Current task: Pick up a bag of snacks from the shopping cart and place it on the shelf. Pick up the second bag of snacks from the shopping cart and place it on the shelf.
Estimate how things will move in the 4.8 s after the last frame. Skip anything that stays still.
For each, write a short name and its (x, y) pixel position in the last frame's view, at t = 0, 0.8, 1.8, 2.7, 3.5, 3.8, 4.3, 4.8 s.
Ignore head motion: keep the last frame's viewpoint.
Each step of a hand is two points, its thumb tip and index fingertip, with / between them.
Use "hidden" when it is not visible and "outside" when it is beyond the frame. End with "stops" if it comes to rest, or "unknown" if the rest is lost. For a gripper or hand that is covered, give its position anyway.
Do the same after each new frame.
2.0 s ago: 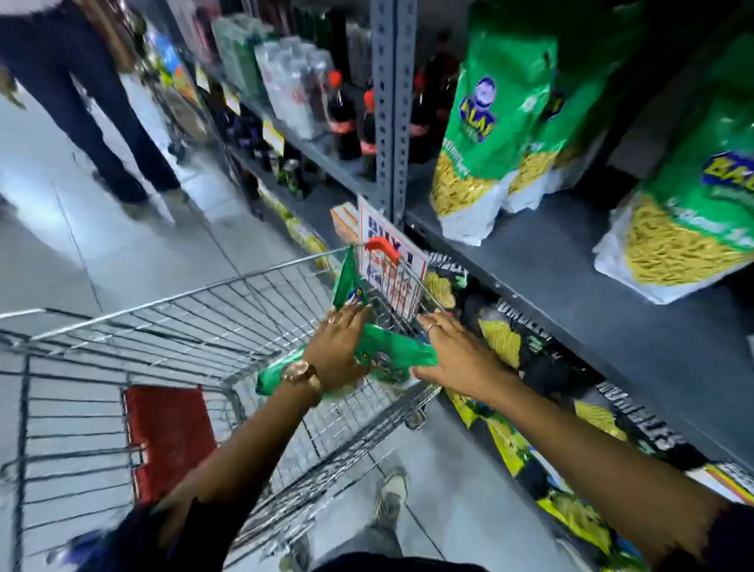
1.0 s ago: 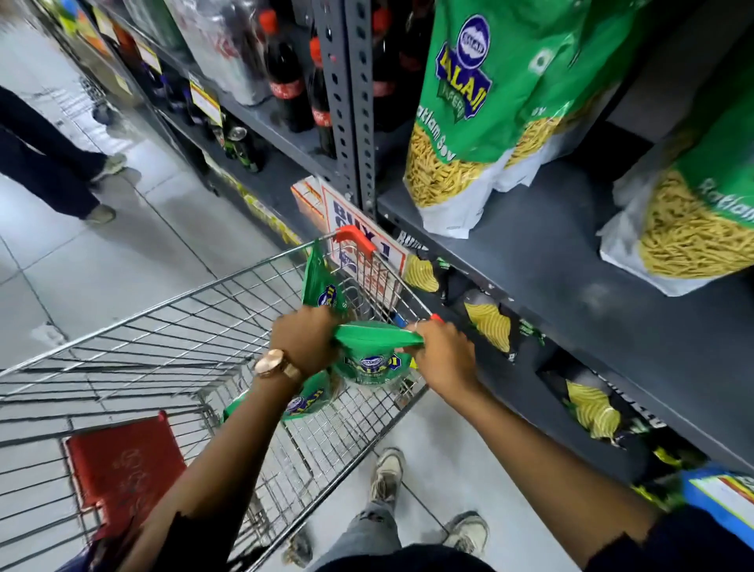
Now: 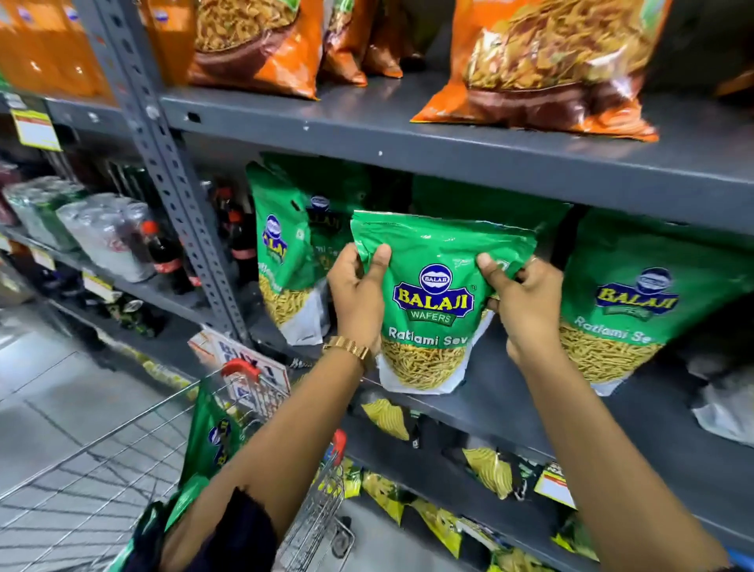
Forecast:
green Balaji Ratlami Sev bag: (177, 507) (177, 507) (161, 547) (147, 500) (581, 396) (649, 372) (646, 357) (647, 343)
left hand: (386, 243)/(382, 252) (326, 343)/(315, 330) outside (108, 517)/(102, 507) (518, 342)/(514, 354) (598, 312)/(576, 310) (595, 305)/(593, 299) (493, 389)/(485, 371)
right hand: (475, 254)/(484, 265) (387, 355)/(428, 313) (209, 542)/(216, 501) (205, 463)/(242, 465) (648, 372)/(639, 385) (736, 360)/(712, 385) (730, 355)/(723, 359) (597, 409)/(621, 389)

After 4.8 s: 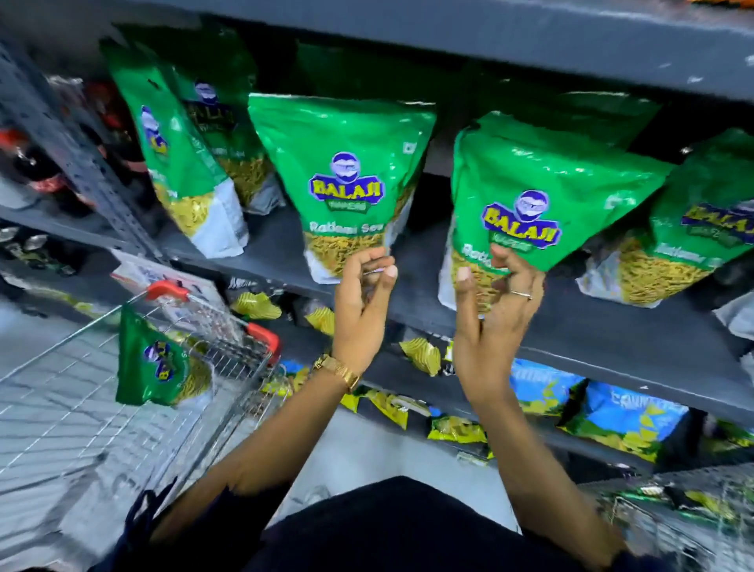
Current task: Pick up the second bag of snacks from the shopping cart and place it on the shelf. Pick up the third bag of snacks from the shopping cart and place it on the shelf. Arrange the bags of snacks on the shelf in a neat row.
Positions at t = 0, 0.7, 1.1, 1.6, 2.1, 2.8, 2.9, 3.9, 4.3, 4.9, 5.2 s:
green Balaji Ratlami Sev bag: (159, 363) (159, 363) (150, 360) (154, 381) (123, 361) (337, 265) (392, 276) (696, 284) (741, 288) (734, 288) (734, 288)
left hand: (390, 269)/(385, 254) (163, 424)/(138, 430) (176, 380)/(143, 393) (137, 420)/(138, 417) (79, 383)/(84, 373) (264, 257)/(240, 296) (325, 261)/(296, 299) (654, 261)/(656, 253) (716, 290)/(657, 240) outside outside
right hand: (470, 271)/(492, 253) (193, 376)/(198, 362) (184, 348)/(178, 341) (173, 384)/(171, 350) (152, 375)/(147, 353) (330, 310)/(337, 294) (386, 318)/(390, 313) (707, 302)/(716, 290) outside outside outside

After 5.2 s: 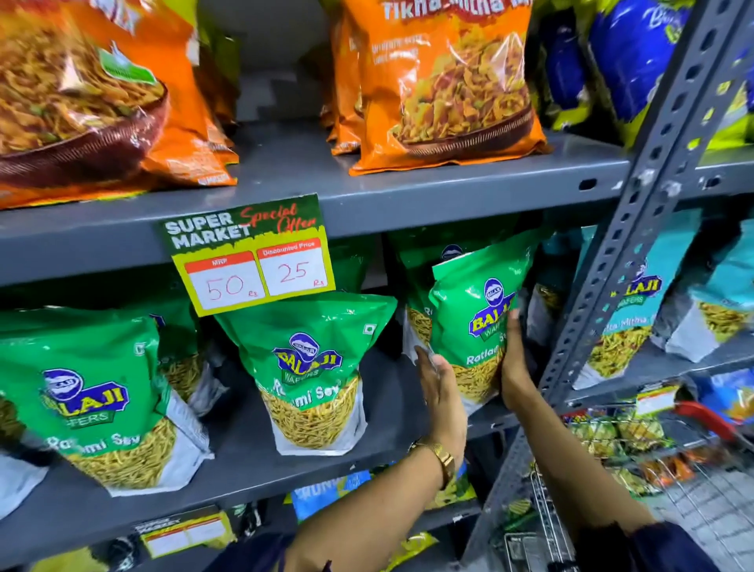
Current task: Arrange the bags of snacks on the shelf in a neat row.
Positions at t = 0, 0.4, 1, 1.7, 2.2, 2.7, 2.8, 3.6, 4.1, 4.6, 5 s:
green Balaji Ratlami Sev bag: (14, 478) (14, 478) (14, 478) (14, 478) (14, 478) (14, 478) (14, 478) (14, 478) (14, 478) outside outside
green Balaji Ratlami Sev bag: (92, 401) (92, 401) (92, 401) (92, 401) (92, 401) (92, 401) (92, 401) (116, 392) (70, 405) stops
green Balaji Ratlami Sev bag: (307, 366) (307, 366) (307, 366) (330, 355) (341, 354) (367, 354) stops
left hand: (446, 346)/(422, 339) (431, 338)/(433, 333) (426, 420)/(438, 415) (263, 385)/(287, 370) (271, 400)/(252, 382) (51, 475)/(23, 437) (39, 450)/(36, 417) (24, 453)/(94, 409) outside outside outside
right hand: (505, 307)/(475, 313) (504, 324)/(481, 322) (468, 408)/(467, 394) (341, 370)/(365, 349) (349, 376)/(396, 359) (115, 477)/(187, 413) (104, 457)/(194, 400) (149, 398)/(192, 381) outside outside outside/(15, 421)

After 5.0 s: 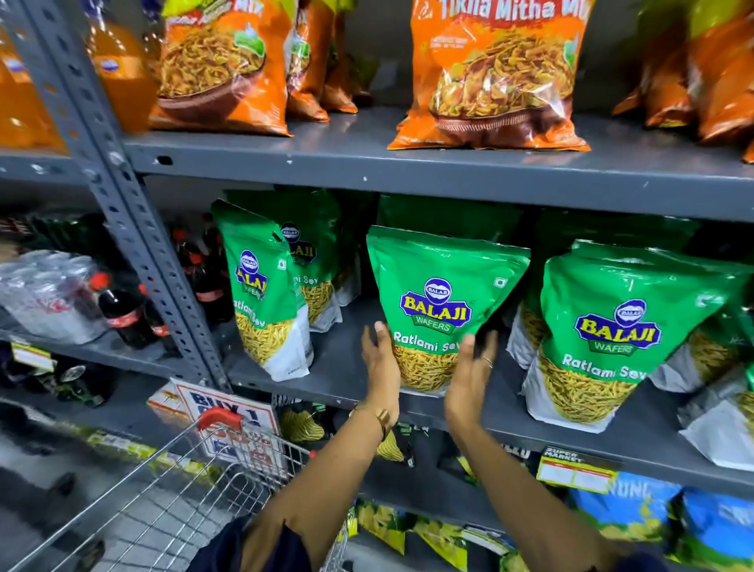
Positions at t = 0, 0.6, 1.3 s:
left hand: (382, 315)/(379, 321) (225, 326)/(222, 315) (235, 304)/(248, 313)
right hand: (470, 331)/(486, 327) (300, 358)/(316, 339) (294, 318)/(308, 302)

